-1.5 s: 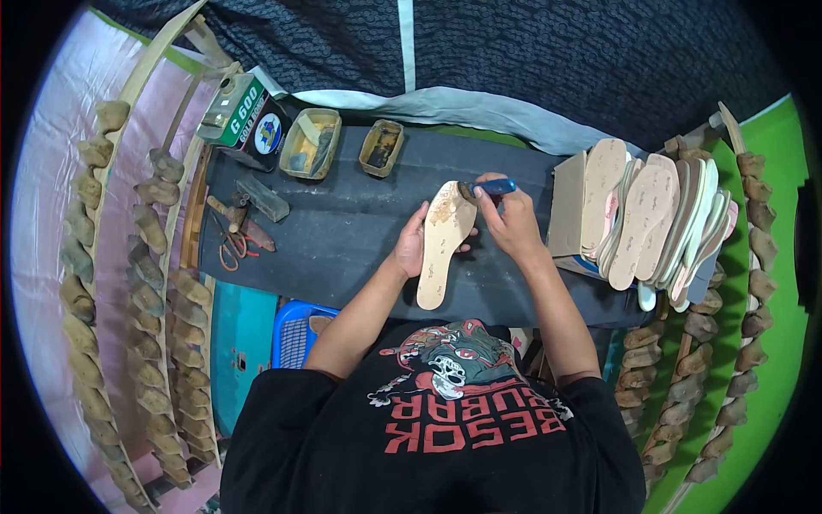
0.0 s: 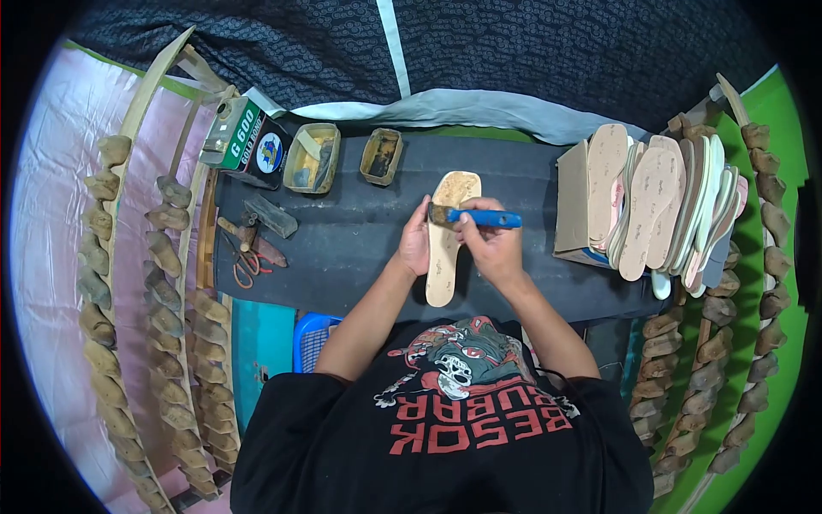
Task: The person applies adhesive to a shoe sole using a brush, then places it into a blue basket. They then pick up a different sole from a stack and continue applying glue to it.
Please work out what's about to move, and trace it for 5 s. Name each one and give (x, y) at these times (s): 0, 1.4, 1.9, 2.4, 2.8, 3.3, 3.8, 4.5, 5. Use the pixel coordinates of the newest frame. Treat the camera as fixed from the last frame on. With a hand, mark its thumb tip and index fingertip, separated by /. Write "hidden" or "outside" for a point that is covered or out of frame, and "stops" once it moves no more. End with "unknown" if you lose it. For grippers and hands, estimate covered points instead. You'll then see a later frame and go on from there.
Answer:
tan shoe sole: (447, 236) (454, 244) (456, 243) (453, 245) (458, 244) (456, 242) (457, 245) (458, 247) (461, 252)
blue-handled glue brush: (475, 217) (520, 229) (535, 216) (525, 221) (525, 226) (529, 229) (531, 220) (499, 227) (520, 209)
left hand: (423, 196)/(461, 198) (431, 204)/(467, 202) (433, 205)/(471, 202) (430, 206)/(468, 202) (434, 204)/(474, 204) (436, 199)/(476, 203) (439, 202)/(478, 206) (438, 203)/(478, 207) (442, 207)/(483, 212)
right hand: (464, 217)/(465, 211) (511, 224)/(511, 219) (522, 210)/(523, 208) (512, 218)/(513, 212) (510, 222)/(514, 215) (516, 224)/(520, 219) (521, 221)/(525, 209) (491, 233)/(494, 223) (513, 209)/(516, 204)

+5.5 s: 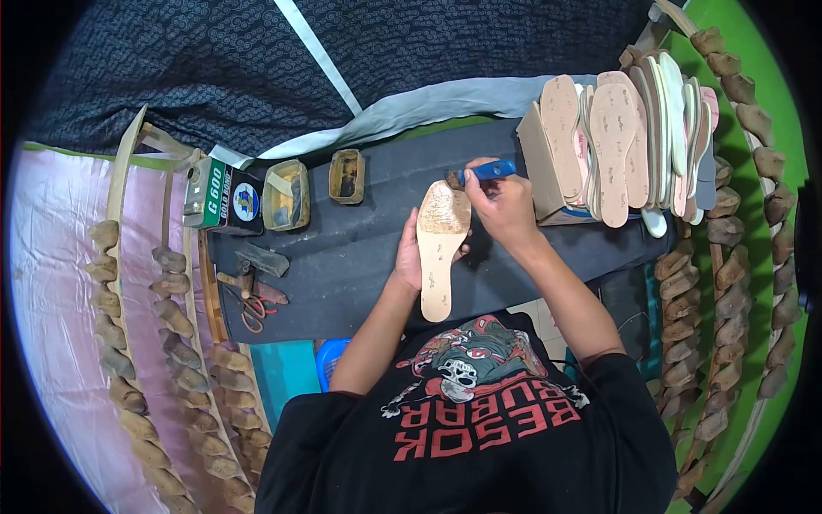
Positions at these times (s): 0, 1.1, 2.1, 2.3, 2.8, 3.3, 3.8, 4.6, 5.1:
tan shoe sole: (439, 248) (428, 238) (427, 224) (430, 225) (437, 230) (450, 237) (444, 230) (444, 238) (400, 254)
blue-handled glue brush: (482, 172) (497, 186) (469, 226) (469, 225) (488, 211) (479, 224) (467, 256) (467, 208) (385, 161)
left hand: (412, 208)/(453, 204) (398, 201)/(439, 193) (394, 191)/(438, 182) (395, 192)/(439, 182) (404, 194)/(445, 187) (419, 195)/(459, 188) (416, 194)/(459, 190) (417, 199)/(455, 196) (366, 231)/(396, 215)
right hand: (472, 174)/(474, 171) (484, 188)/(485, 188) (459, 230)/(462, 218) (460, 232)/(462, 219) (476, 214)/(477, 208) (469, 225)/(472, 220) (463, 257)/(463, 245) (458, 215)/(459, 203) (379, 164)/(379, 167)

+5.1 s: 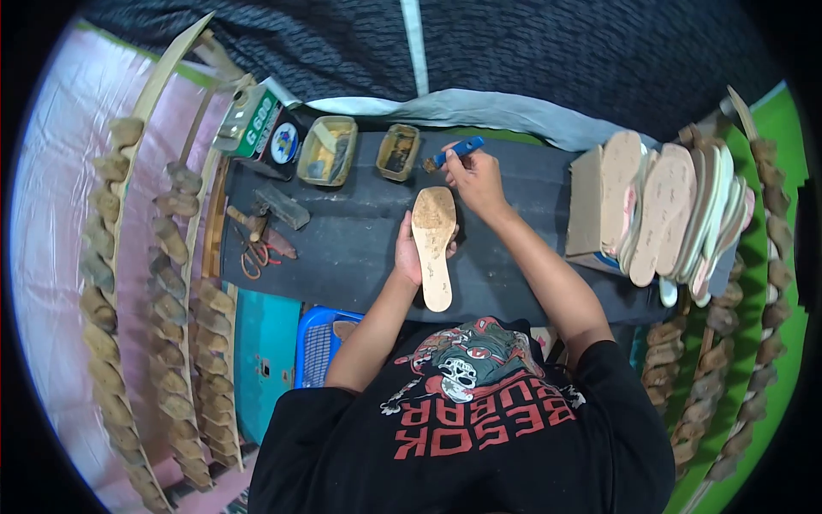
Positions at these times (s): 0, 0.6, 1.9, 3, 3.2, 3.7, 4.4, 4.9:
tan shoe sole: (433, 245) (373, 263) (394, 243) (455, 231) (456, 236) (456, 233) (454, 241) (453, 244)
blue-handled glue brush: (455, 152) (400, 139) (428, 127) (478, 219) (479, 220) (475, 230) (484, 237) (475, 245)
left hand: (407, 212)/(441, 207) (342, 242)/(369, 226) (359, 218)/(393, 205) (435, 184)/(475, 187) (439, 189)/(478, 193) (438, 190)/(476, 193) (447, 192)/(482, 194) (444, 195)/(480, 200)
right hand: (448, 152)/(445, 155) (396, 137)/(405, 142) (425, 121)/(423, 131) (472, 224)/(474, 216) (472, 223)/(474, 215) (468, 231)/(470, 223) (476, 237)/(479, 228) (467, 247)/(472, 236)

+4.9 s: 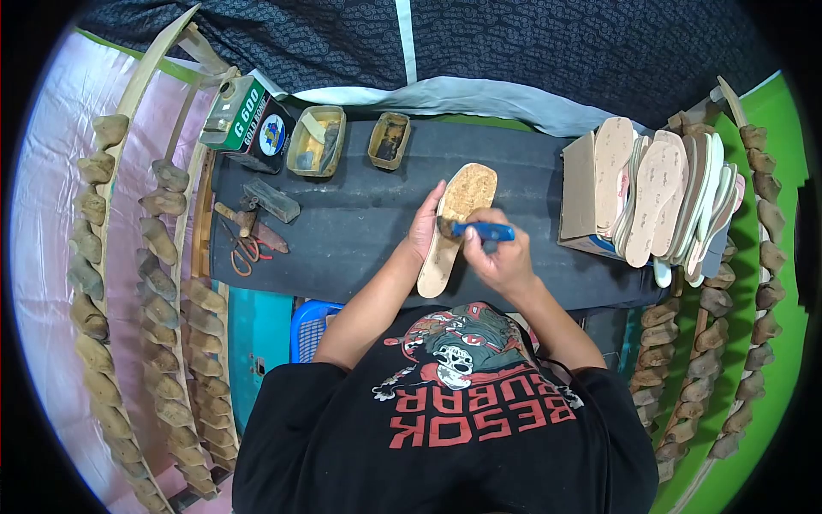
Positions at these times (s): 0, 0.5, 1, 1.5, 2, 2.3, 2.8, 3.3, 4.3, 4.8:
tan shoe sole: (450, 230) (449, 232) (450, 228) (449, 223) (457, 229) (455, 224) (457, 228) (452, 205) (464, 207) (471, 212)
blue-handled glue brush: (477, 230) (478, 226) (483, 227) (491, 218) (494, 206) (477, 237) (478, 213) (485, 232) (502, 231) (498, 238)
left hand: (440, 182)/(476, 185) (445, 183)/(480, 189) (443, 181)/(480, 186) (434, 176)/(472, 176) (435, 186)/(473, 184) (432, 183)/(473, 180) (432, 188)/(474, 183) (427, 164)/(473, 159) (439, 166)/(485, 170) (451, 172)/(494, 177)
right hand: (468, 232)/(473, 220) (469, 226)/(475, 215) (476, 229)/(479, 217) (481, 223)/(487, 213) (485, 211)/(490, 202) (473, 237)/(477, 224) (477, 222)/(478, 207) (483, 243)/(481, 225) (495, 244)/(496, 228) (492, 249)/(493, 235)

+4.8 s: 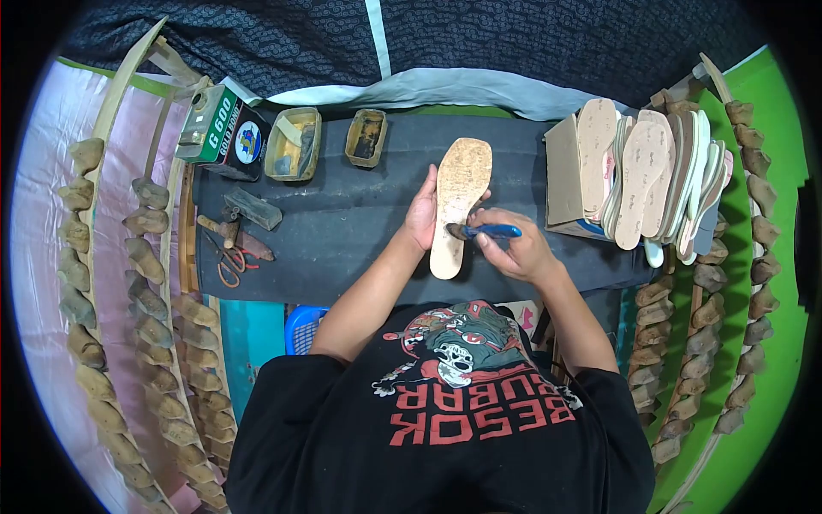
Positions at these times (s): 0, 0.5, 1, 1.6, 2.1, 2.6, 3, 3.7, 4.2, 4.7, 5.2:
tan shoe sole: (455, 206) (461, 206) (461, 206) (463, 209) (462, 210) (459, 211) (456, 207) (443, 206) (400, 233) (371, 236) (382, 223)
blue-handled glue brush: (483, 231) (489, 233) (480, 238) (483, 227) (483, 227) (476, 240) (478, 234) (454, 246) (386, 111) (372, 119) (408, 133)
left hand: (430, 166)/(475, 168) (439, 165)/(482, 168) (440, 163)/(483, 171) (446, 167)/(486, 175) (443, 168)/(484, 172) (440, 168)/(480, 171) (435, 165)/(478, 169) (417, 167)/(458, 165) (371, 203)/(406, 195) (340, 210)/(371, 198) (349, 197)/(383, 185)
right hand: (477, 243)/(477, 229) (480, 246)/(481, 230) (474, 251)/(474, 234) (475, 238)/(476, 223) (473, 241)/(476, 224) (471, 249)/(472, 235) (470, 243)/(473, 232) (450, 249)/(449, 235) (380, 112)/(384, 116) (368, 117)/(377, 119) (403, 125)/(401, 132)

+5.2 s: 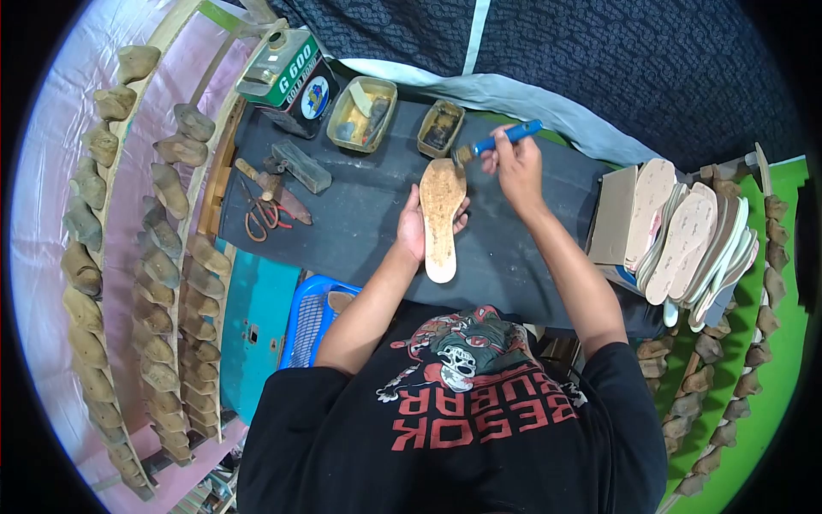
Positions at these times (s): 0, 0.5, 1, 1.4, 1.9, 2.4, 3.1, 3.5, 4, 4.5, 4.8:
tan shoe sole: (439, 218) (462, 214) (478, 219) (485, 217) (483, 219) (486, 220) (493, 230) (494, 230) (483, 210) stops
blue-handled glue brush: (498, 140) (508, 250) (517, 260) (523, 244) (525, 256) (528, 232) (522, 225) (528, 219) (543, 253) (540, 251) (538, 245)
left hand: (414, 183)/(451, 181) (436, 179)/(477, 177) (453, 180)/(493, 179) (459, 179)/(501, 184) (458, 180)/(499, 186) (462, 181)/(500, 186) (479, 187)/(513, 195) (478, 184)/(514, 194) (460, 172)/(496, 173) stops
right hand: (497, 132)/(491, 137) (504, 245)/(503, 245) (516, 253)/(512, 251) (522, 236)/(516, 239) (521, 249)/(518, 247) (523, 230)/(521, 230) (518, 225)/(520, 224) (524, 221)/(525, 221) (537, 249)/(537, 248) (533, 246)/(536, 242) (531, 245)/(534, 240)

